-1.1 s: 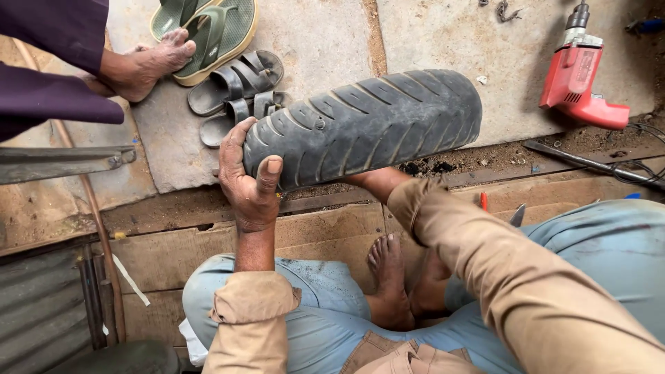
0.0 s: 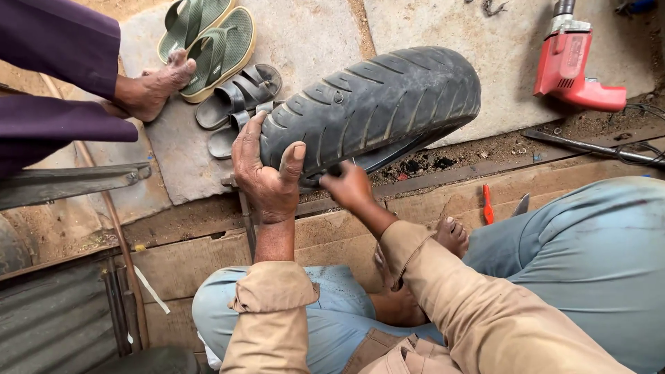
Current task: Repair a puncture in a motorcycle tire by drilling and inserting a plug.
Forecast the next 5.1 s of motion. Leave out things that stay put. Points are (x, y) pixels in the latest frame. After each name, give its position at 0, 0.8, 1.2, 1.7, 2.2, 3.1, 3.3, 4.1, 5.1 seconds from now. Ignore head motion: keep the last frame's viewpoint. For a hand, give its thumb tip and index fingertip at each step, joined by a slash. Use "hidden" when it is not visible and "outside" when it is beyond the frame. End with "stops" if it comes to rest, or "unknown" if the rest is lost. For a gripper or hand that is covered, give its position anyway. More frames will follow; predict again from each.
black motorcycle tire: (369, 112) (359, 116) (361, 113) (362, 117) (358, 120) (357, 117) (355, 122) (328, 154) (342, 122)
red-handled pliers: (487, 206) (487, 206) (487, 206) (487, 206) (487, 206) (487, 206) (487, 206) (487, 206) (341, 152)
left hand: (304, 143)/(262, 111) (277, 152)/(249, 117) (277, 153)/(249, 117) (281, 154)/(251, 117) (277, 156)/(249, 118) (280, 153)/(251, 114) (277, 151)/(250, 113) (277, 129)/(247, 111) (252, 152)/(237, 121)
right hand: (325, 176)/(328, 174) (329, 172)/(338, 171) (329, 170)/(334, 173) (332, 156)/(340, 134) (326, 165)/(333, 148) (326, 155)/(330, 144) (326, 169)/(334, 156) (519, 254)/(524, 249) (343, 151)/(338, 155)

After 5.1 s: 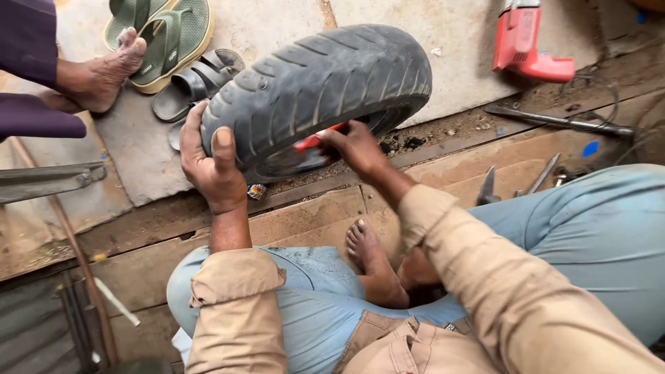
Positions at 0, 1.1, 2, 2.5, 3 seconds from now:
black motorcycle tire: (317, 99) (321, 97) (313, 102) (364, 103) (413, 65)
red-handled pliers: (315, 140) hidden (340, 141) (484, 195) hidden
left hand: (225, 132)/(205, 104) (222, 146)/(202, 113) (207, 143)/(205, 116) (305, 117)/(265, 94) (393, 108)/(347, 89)
right hand: (318, 135)/(313, 139) (292, 146)/(295, 146) (337, 131)/(350, 146) (498, 171)/(519, 145) outside

